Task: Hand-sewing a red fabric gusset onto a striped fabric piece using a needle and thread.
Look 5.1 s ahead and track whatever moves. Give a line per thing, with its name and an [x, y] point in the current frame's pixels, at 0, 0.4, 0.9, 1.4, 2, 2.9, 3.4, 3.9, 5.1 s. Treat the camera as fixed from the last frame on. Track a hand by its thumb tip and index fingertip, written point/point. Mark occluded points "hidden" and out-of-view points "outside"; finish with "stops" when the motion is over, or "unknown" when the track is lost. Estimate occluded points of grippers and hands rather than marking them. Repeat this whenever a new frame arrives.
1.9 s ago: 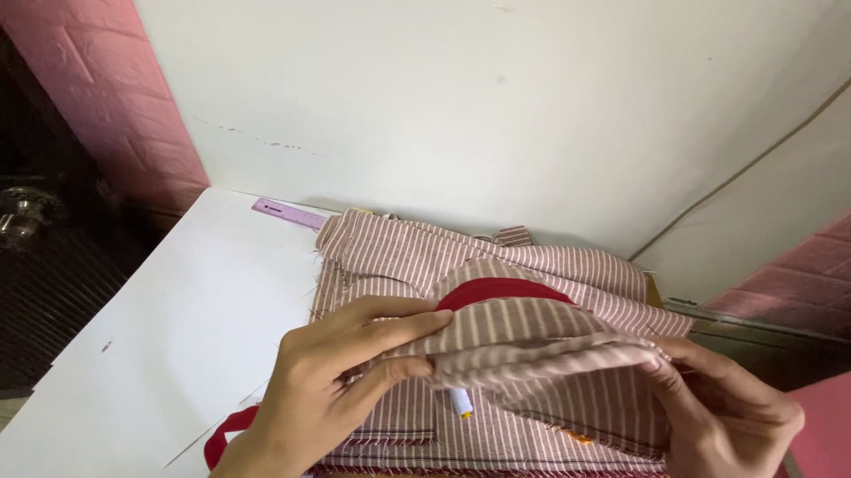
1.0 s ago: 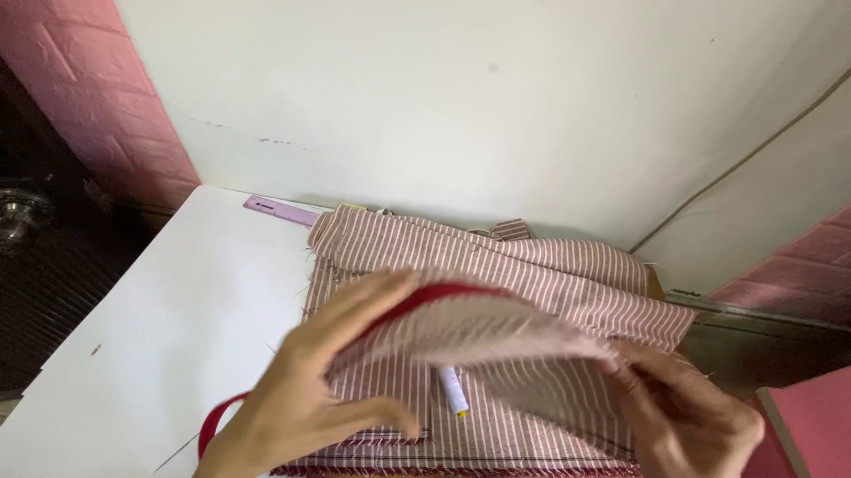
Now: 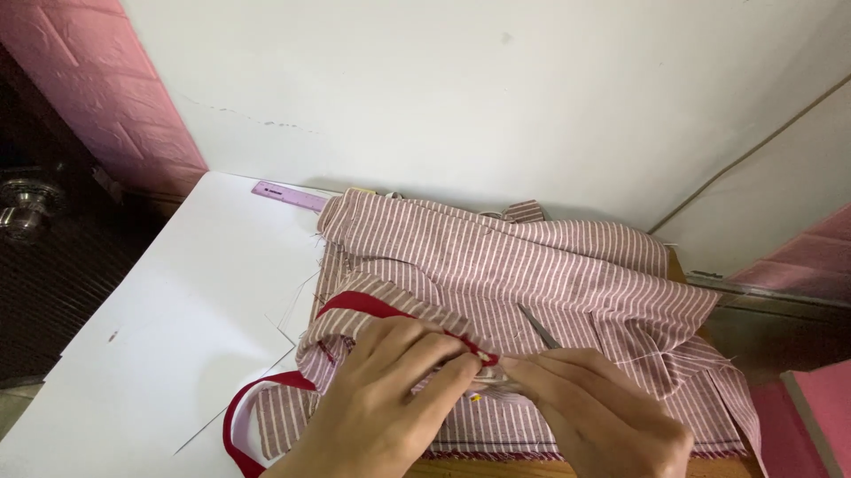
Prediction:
striped fabric piece with red strip: [419, 332] [420, 343] [417, 364] [418, 377] [420, 383] [417, 380] [420, 373] [425, 377] [429, 378]
left hand: [474, 379]/[468, 363] [449, 385]/[457, 353] [456, 413]/[463, 391] [430, 409]/[454, 367] [456, 416]/[469, 384] [470, 408]/[481, 391] [468, 407]/[489, 386] [477, 406]/[489, 392] [500, 417]/[500, 400]
right hand: [509, 379]/[506, 363] [512, 377]/[510, 363] [538, 440]/[516, 406] [532, 435]/[539, 400] [530, 442]/[554, 388] [583, 420]/[599, 405] unknown

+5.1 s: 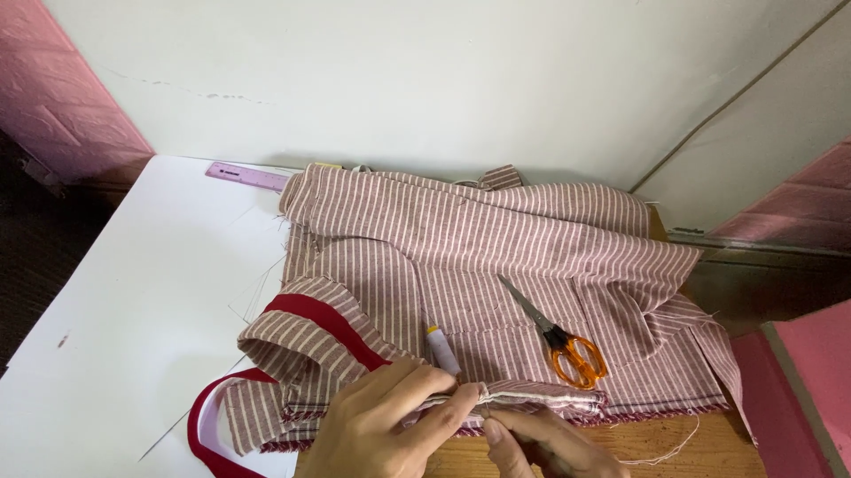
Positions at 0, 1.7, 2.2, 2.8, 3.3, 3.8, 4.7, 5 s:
sewing needle with white thread: [485, 410] hidden hidden hidden [478, 382] [477, 386] stops
left hand: [474, 407]/[474, 390] [434, 372]/[468, 354] [445, 361]/[469, 362] [446, 385]/[459, 366] [441, 376]/[461, 364] [442, 379]/[457, 366] [443, 382]/[460, 373] [456, 394]/[465, 380]

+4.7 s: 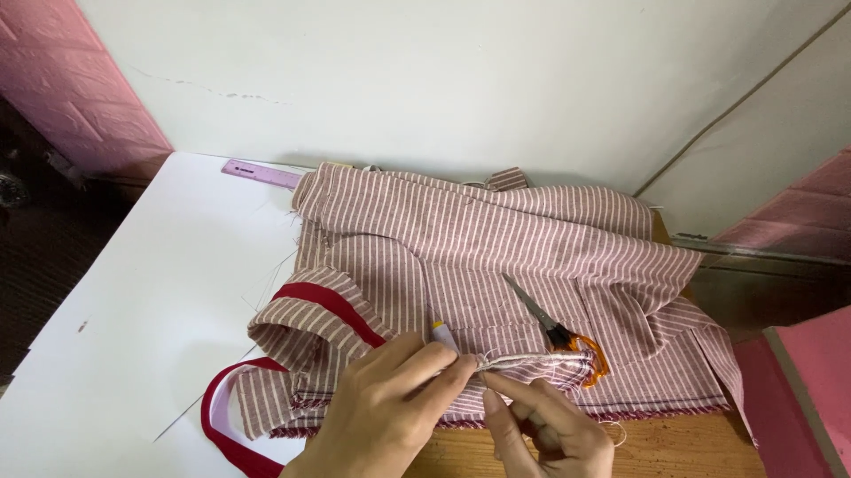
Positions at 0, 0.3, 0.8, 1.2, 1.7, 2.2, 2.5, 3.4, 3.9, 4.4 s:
striped fabric piece with red strip: [396, 358] [397, 362] [408, 357] [420, 372] [408, 368] [410, 367] [411, 362] [421, 364] [418, 357] [400, 347]
sewing needle with white thread: [480, 376] [482, 378] [494, 377] [495, 378] [503, 368] [508, 366] [509, 368] [514, 370] [503, 341] hidden
left hand: [450, 367]/[465, 358] [462, 378]/[471, 364] [475, 408]/[466, 364] [394, 364]/[434, 338] [416, 381]/[428, 365] [436, 370]/[447, 344] [462, 385]/[463, 361] [481, 370]/[483, 367] [462, 371]/[487, 354] [414, 357]/[468, 328]
right hand: [485, 402]/[487, 369] [486, 395]/[486, 380] [498, 393]/[505, 372] [502, 389]/[505, 370] [505, 378]/[513, 361] [510, 376]/[518, 359] [509, 379]/[518, 363] [509, 394]/[539, 354] [515, 399]/[533, 347] [772, 397]/[761, 414]

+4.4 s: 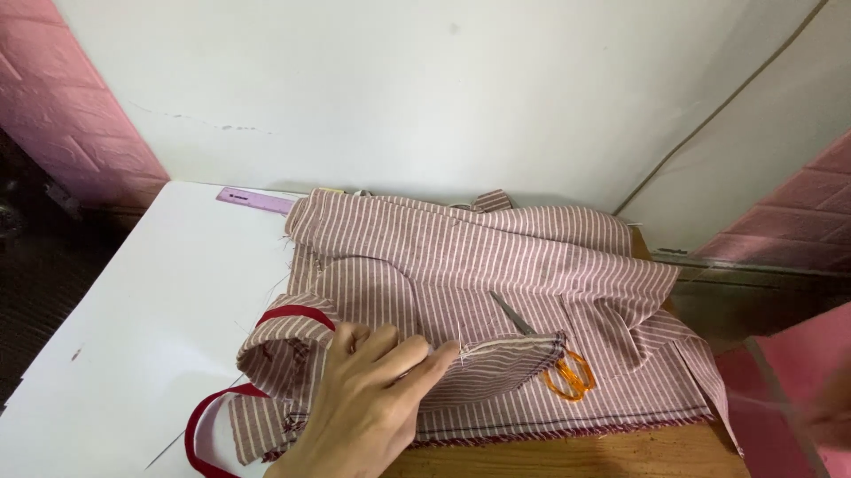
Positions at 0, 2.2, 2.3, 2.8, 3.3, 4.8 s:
striped fabric piece with red strip: [386, 365] [381, 370] [383, 369] [387, 379] [385, 377] [396, 380]
sewing needle with white thread: hidden hidden hidden [480, 358] [470, 358] [468, 373]
left hand: [400, 375]/[450, 345] [421, 364]/[444, 350] [423, 363]/[442, 344] [418, 362]/[442, 363] [438, 368]/[443, 358] [451, 373]/[459, 357]
right hand: [753, 407]/[744, 424] [569, 428]/[561, 428] [545, 422]/[540, 421] [521, 362]/[491, 356] [519, 352]/[482, 350] [505, 349]/[474, 380]

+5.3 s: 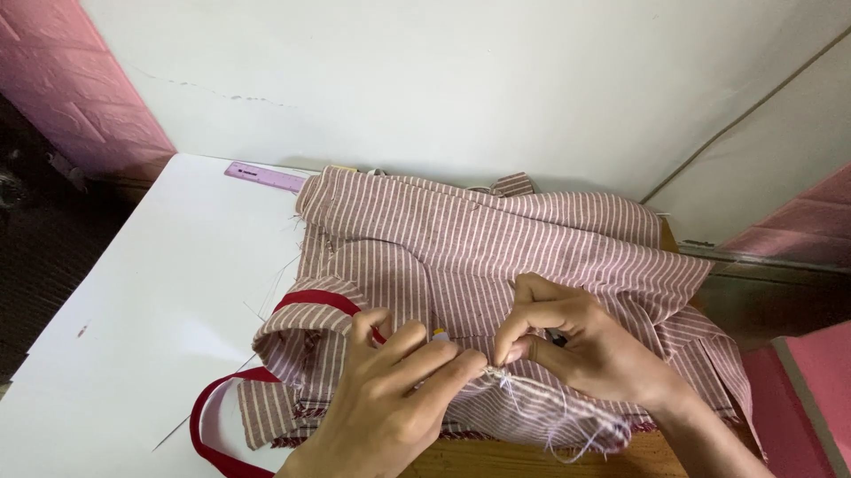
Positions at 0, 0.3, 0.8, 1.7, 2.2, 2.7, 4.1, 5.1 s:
sewing needle with white thread: [497, 365] [497, 363] [495, 356] [498, 341] [496, 349] [498, 348] [517, 350] [520, 343]
left hand: [459, 362]/[472, 359] [457, 370]/[468, 357] [465, 373]/[470, 347] [480, 360]/[478, 346] [470, 371]/[482, 350] [468, 364]/[487, 349] [483, 366]/[487, 347] [478, 365]/[484, 347]
right hand: [519, 348]/[500, 364] [537, 351]/[506, 364] [540, 364]/[504, 355] [526, 363]/[515, 353] [531, 360]/[505, 343] [534, 346]/[504, 332] [544, 339]/[533, 348] [531, 338]/[527, 341]

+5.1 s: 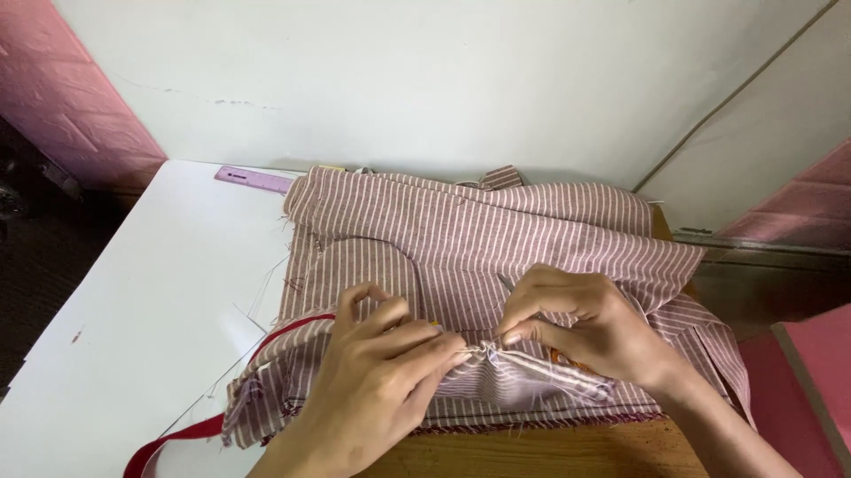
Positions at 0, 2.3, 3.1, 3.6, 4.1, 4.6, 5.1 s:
striped fabric piece with red strip: [406, 365] [405, 373] [418, 371] [425, 372] stops
sewing needle with white thread: [497, 339] hidden [638, 375] [507, 365] stops
left hand: [456, 362]/[461, 343] [469, 365]/[476, 349] [451, 367]/[461, 335] [444, 369]/[479, 334] [441, 369]/[482, 333] [440, 370]/[482, 336] [440, 389]/[487, 344]

